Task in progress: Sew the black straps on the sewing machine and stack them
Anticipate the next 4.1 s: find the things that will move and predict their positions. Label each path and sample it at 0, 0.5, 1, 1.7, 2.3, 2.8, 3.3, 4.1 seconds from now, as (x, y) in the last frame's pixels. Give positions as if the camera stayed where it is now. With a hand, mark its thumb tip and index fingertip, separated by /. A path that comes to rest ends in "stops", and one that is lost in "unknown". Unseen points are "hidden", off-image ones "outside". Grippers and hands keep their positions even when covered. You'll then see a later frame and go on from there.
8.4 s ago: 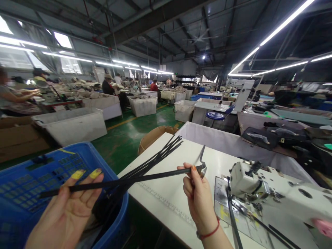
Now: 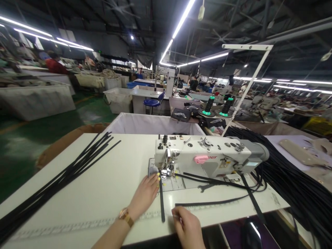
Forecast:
black strap: (161, 194) (160, 185) hidden hidden hidden hidden hidden (136, 161)
left hand: (158, 187)/(161, 179) (157, 186)/(161, 179) (157, 186)/(161, 179) (157, 186)/(161, 179) (160, 167)/(163, 164) unknown
right hand: (176, 216)/(172, 214) (175, 207)/(172, 206) stops

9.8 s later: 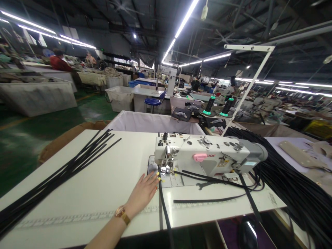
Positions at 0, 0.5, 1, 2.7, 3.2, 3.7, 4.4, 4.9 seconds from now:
black strap: (210, 201) (210, 201) (210, 201) hidden hidden (162, 221) (161, 210) (162, 211)

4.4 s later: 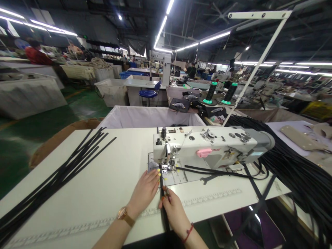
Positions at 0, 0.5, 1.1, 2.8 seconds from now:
black strap: (165, 214) (167, 215) (166, 215) (162, 194)
left hand: (158, 182)/(162, 176) (158, 182)/(161, 174) (157, 181)/(162, 174) (148, 162)/(149, 163)
right hand: (164, 196)/(159, 192) (165, 193)/(160, 189) (164, 192)/(160, 188) (160, 206)/(159, 208)

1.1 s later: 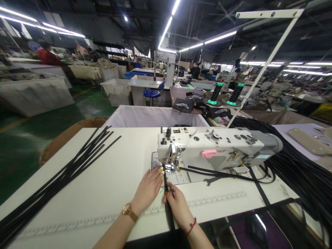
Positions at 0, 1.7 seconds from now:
black strap: (170, 214) (167, 193)
left hand: (160, 181)/(165, 174) (152, 161)/(152, 163)
right hand: (168, 192)/(163, 188) (164, 205)/(162, 207)

